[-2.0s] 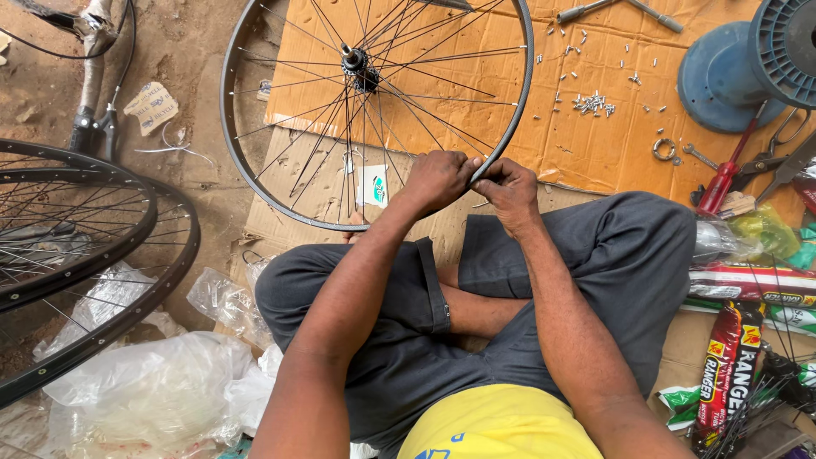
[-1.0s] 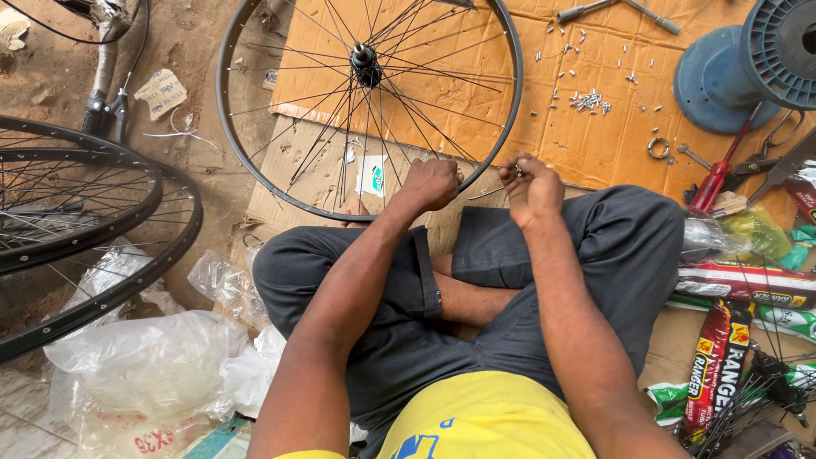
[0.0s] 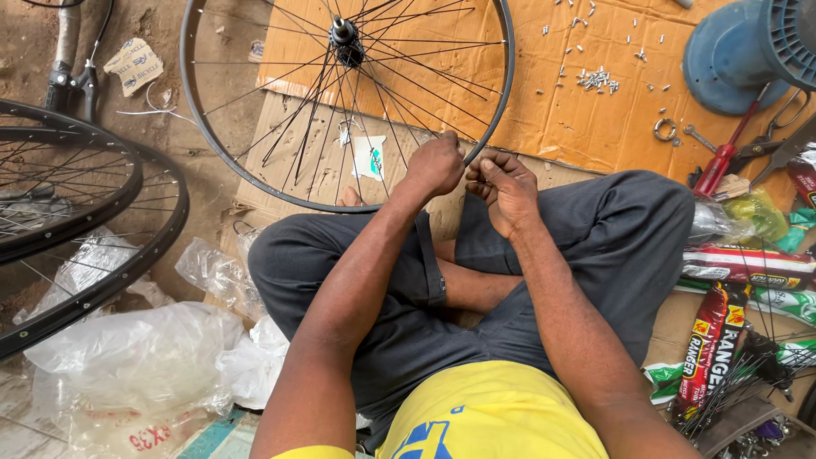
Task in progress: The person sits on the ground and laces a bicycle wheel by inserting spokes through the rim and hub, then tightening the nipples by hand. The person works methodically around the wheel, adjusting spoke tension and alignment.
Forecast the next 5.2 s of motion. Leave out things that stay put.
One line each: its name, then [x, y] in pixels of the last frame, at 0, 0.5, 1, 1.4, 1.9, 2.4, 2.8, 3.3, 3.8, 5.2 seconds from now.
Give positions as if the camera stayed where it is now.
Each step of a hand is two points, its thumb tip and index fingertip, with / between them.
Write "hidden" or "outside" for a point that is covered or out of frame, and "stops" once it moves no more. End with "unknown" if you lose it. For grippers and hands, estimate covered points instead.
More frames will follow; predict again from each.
left hand: [461, 149]/[452, 150] [457, 145]/[452, 158] [458, 139]/[455, 155] [461, 141]/[457, 155] [463, 143]/[452, 150] [460, 141]/[449, 152] [465, 144]/[456, 153] [463, 142]/[453, 155] [463, 143]/[457, 157] [428, 165]/[413, 164]
right hand: [485, 165]/[482, 159] [470, 169]/[468, 163] [465, 161]/[466, 156] [463, 161]/[468, 157] [460, 166]/[464, 158] [465, 164]/[469, 156] [467, 163]/[469, 157] [468, 164]/[470, 158] [467, 165]/[470, 159] [511, 159]/[505, 150]

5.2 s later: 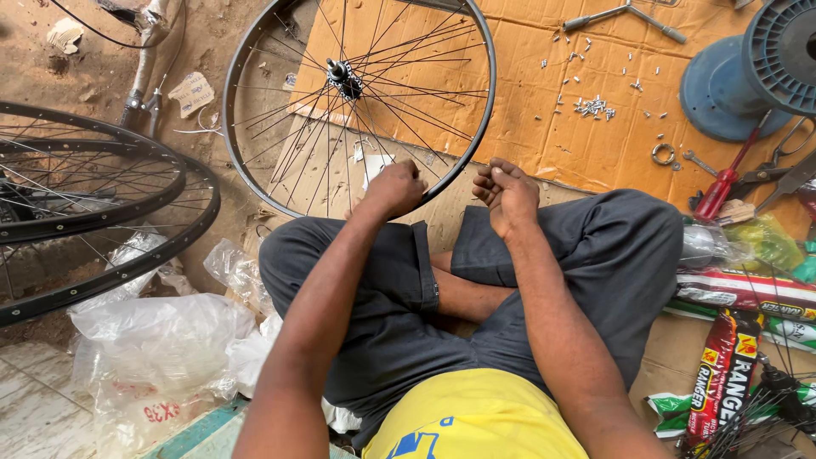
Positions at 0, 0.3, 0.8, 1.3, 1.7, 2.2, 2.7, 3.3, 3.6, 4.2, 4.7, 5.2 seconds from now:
black spoked bicycle wheel: [356, 87] [346, 87] [344, 83] [337, 80] [341, 74] [364, 61] [367, 73] [372, 84] [365, 80] [373, 87] [374, 79] [371, 79]
left hand: [421, 175]/[409, 174] [391, 91]/[366, 103] [357, 72]/[365, 74] [362, 63]/[366, 59] [379, 65]/[377, 55] [378, 61]/[377, 51] [395, 79]/[399, 83] [400, 85]/[398, 83] [400, 80]/[401, 83] [433, 188]/[424, 189] [444, 174]/[436, 176] [449, 164]/[440, 169]
right hand: [498, 171]/[493, 163] [490, 159]/[481, 163] [357, 61]/[374, 38] [392, 100]/[407, 74] [395, 83]/[409, 70] [402, 75]/[410, 68] [448, 112]/[462, 95] [540, 115]/[538, 103] [527, 103]/[520, 94] [503, 123]/[499, 119] [456, 209]/[454, 204] [451, 197]/[453, 194]

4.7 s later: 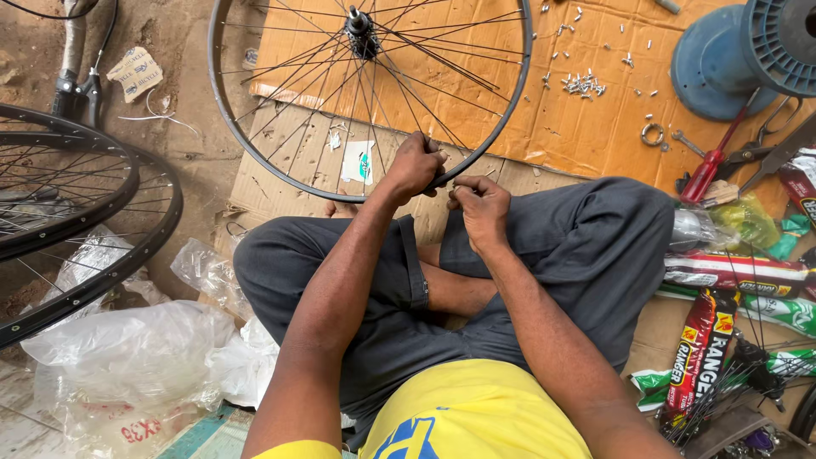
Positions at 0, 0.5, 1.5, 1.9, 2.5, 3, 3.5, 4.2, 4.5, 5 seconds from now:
left hand: [445, 151]/[435, 153] [450, 139]/[440, 145] [434, 156]/[432, 159] [453, 152]/[445, 154] [453, 148]/[443, 154] [453, 157]/[450, 156] [458, 147]/[441, 158] [454, 156]/[446, 160] [454, 154]/[447, 160] [442, 163]/[426, 170]
right hand: [457, 188]/[455, 182] [453, 176]/[455, 172] [449, 173]/[456, 168] [455, 167]/[457, 161] [451, 165]/[455, 159] [452, 167]/[458, 164] [455, 166]/[457, 161] [454, 166]/[457, 164] [454, 167]/[455, 164] [460, 171]/[463, 174]

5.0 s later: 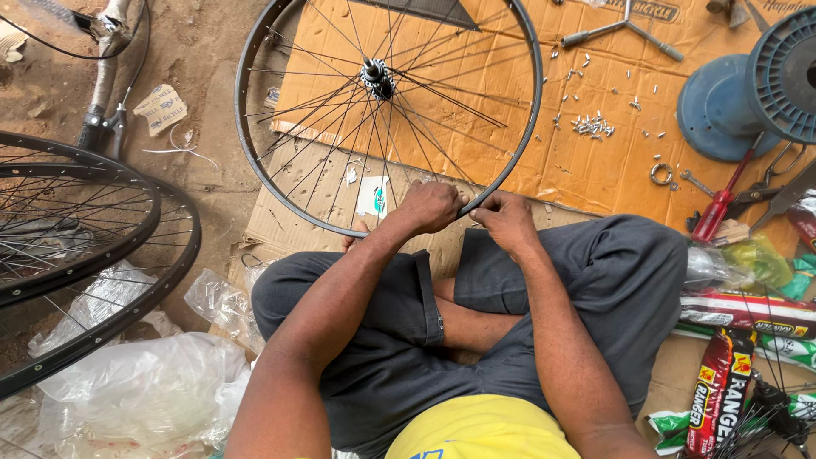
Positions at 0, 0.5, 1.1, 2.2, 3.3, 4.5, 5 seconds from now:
black spoked bicycle wheel: [385, 87] [372, 104] [369, 106] [372, 100] [372, 104] [370, 101] [368, 95]
left hand: [461, 201]/[444, 207] [448, 209]/[444, 213] [474, 191]/[464, 193] [470, 182]/[466, 195] [469, 188]/[467, 196] [468, 178]/[457, 191] [472, 180]/[466, 184]
right hand: [479, 210]/[482, 212] [510, 189]/[505, 179] [478, 214]/[476, 209] [469, 207]/[469, 205] [473, 201]/[479, 198] [474, 193]/[476, 192] [467, 196]/[475, 189]

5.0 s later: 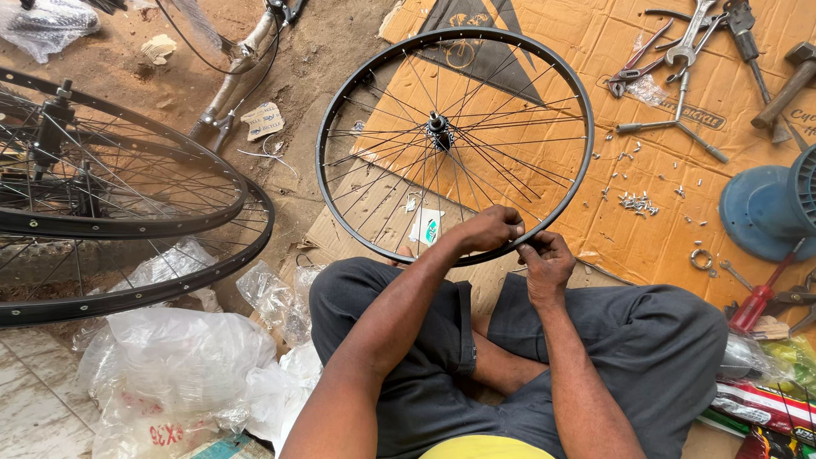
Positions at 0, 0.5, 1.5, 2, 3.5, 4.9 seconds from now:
left hand: [529, 232]/[521, 235] [525, 229]/[518, 235] [524, 234]/[510, 249] [469, 260]/[461, 259] [471, 169]/[474, 168] [489, 169]/[475, 171]
right hand: [522, 245]/[531, 241] [521, 244]/[528, 240] [519, 251]/[522, 252] [476, 282]/[476, 281] [505, 169]/[510, 154] [491, 183]/[491, 196]

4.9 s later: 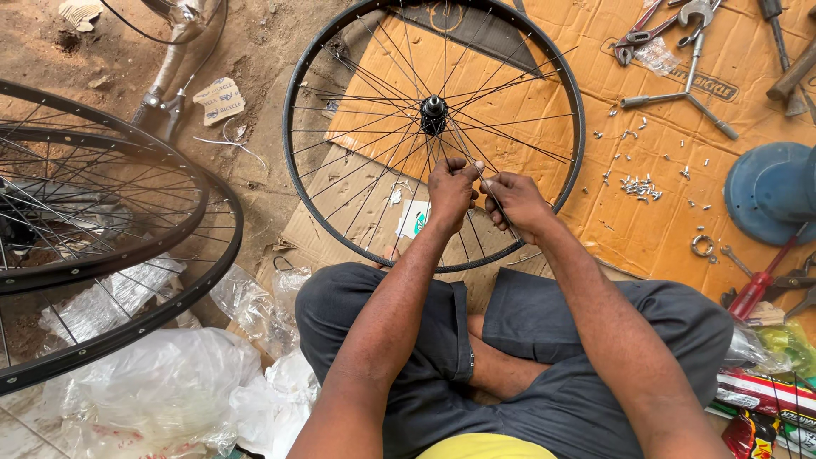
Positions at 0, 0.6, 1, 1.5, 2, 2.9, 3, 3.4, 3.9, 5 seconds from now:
black spoked bicycle wheel: [433, 125] [435, 133] [440, 134] [435, 120] [449, 125] [447, 125] [449, 126] [457, 124] [454, 123] [450, 123]
handful of silver spoke nipples: [640, 187] [640, 187] hidden hidden hidden hidden hidden [543, 261] [536, 256] [542, 247]
left hand: [481, 163]/[464, 162] [465, 166]/[455, 163] [484, 189]/[480, 192] [492, 235]/[483, 230] [505, 223]/[494, 215] [513, 211]/[501, 213] [513, 208]/[504, 212] [519, 213]/[509, 216] [517, 211]/[507, 215] [513, 207]/[504, 211]
right hand: [483, 179]/[483, 191] [495, 205]/[502, 189] [636, 182]/[654, 168] [606, 187]/[616, 171] [632, 167]/[633, 162] [535, 250]/[534, 242] [524, 258]/[524, 247] [520, 249]/[523, 245] [517, 245]/[523, 242] [515, 236]/[525, 234]

